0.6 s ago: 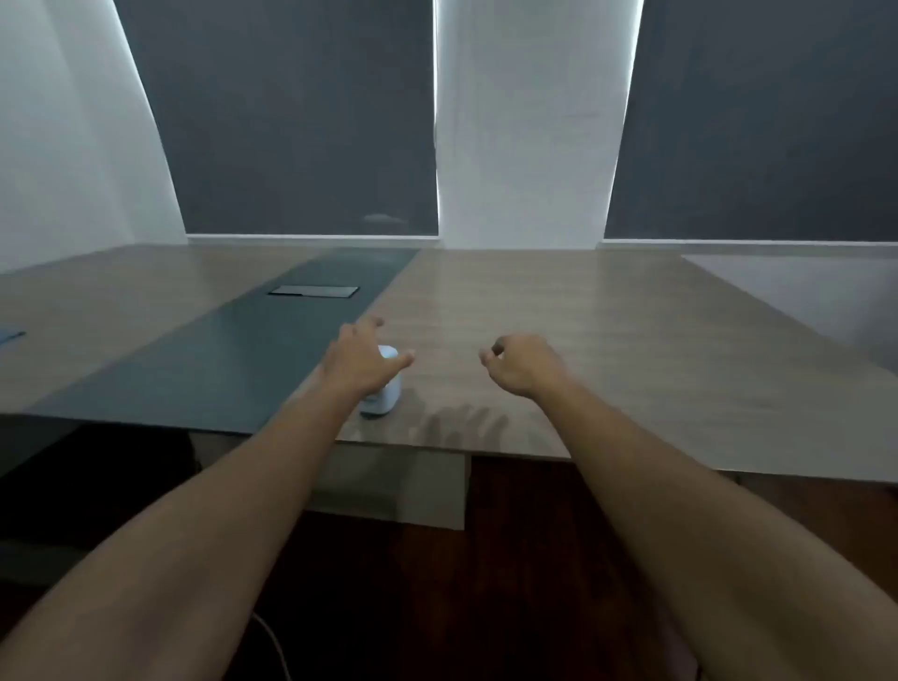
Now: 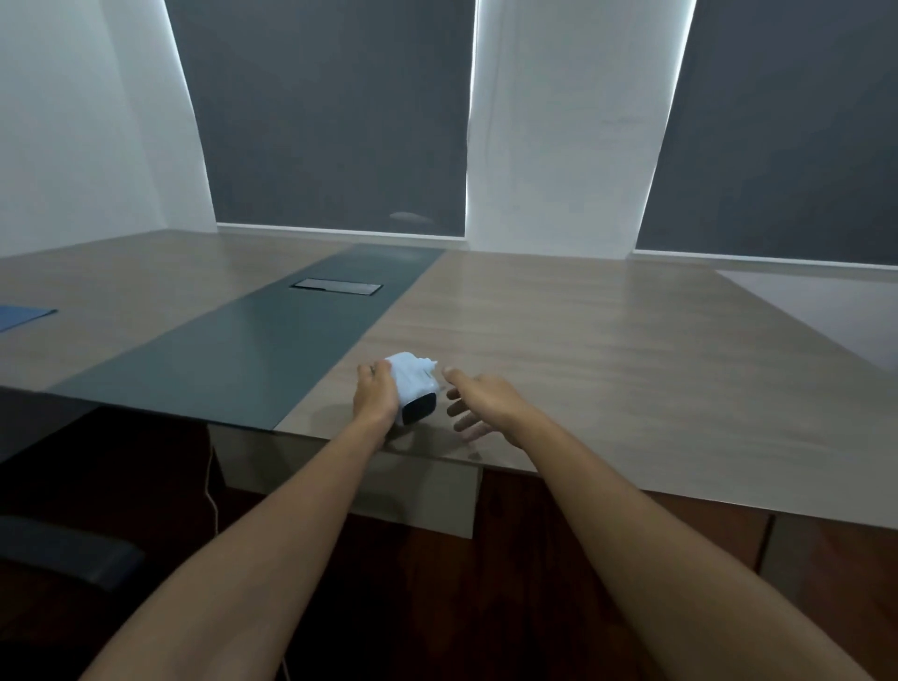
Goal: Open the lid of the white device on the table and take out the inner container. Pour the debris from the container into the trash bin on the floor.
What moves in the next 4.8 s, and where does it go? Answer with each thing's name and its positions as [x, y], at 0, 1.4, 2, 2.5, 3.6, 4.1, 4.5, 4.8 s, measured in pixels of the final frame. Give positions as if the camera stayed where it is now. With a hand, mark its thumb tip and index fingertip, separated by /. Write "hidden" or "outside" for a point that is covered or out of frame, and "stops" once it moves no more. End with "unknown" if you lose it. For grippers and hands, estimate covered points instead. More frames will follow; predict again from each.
white pencil sharpener device: [410, 388] [466, 392] stops
small translucent blue shavings container: hidden [559, 399] [729, 429] outside outside outside outside outside
left hand: [382, 364]/[385, 371] [468, 382]/[449, 359] [615, 366]/[583, 330] outside outside outside outside outside
right hand: [447, 368]/[447, 400] [571, 408]/[582, 389] [747, 440]/[760, 422] outside outside outside outside outside

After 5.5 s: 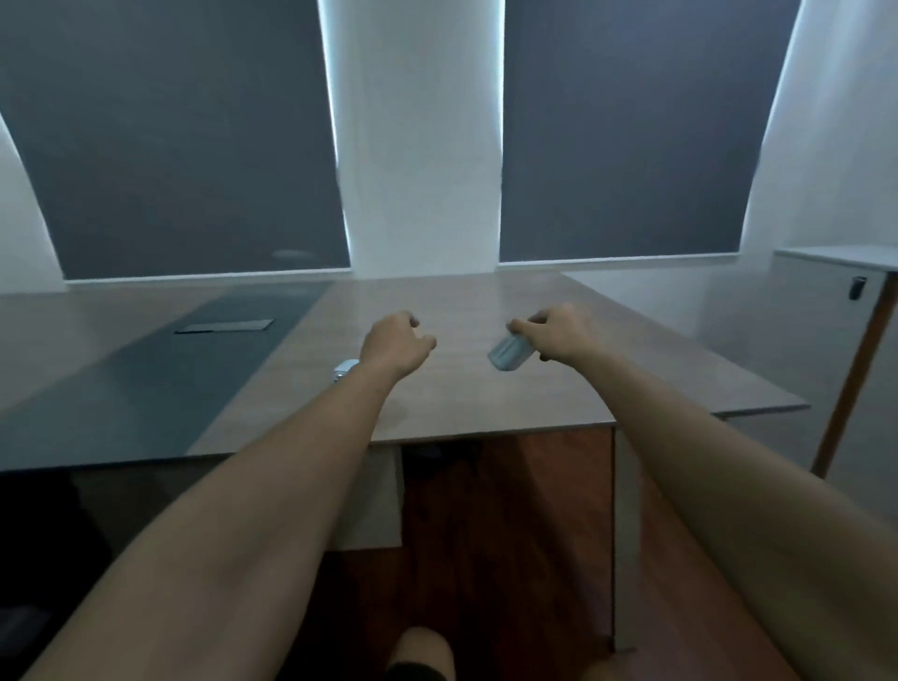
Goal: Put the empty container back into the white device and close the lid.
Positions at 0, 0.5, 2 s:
small translucent blue shavings container: [511, 351] [433, 355] hidden
left hand: [432, 338]/[415, 327] [367, 383]/[339, 363] [326, 339]/[329, 344]
right hand: [509, 320]/[525, 342] [435, 330]/[449, 338] [381, 332]/[369, 356]

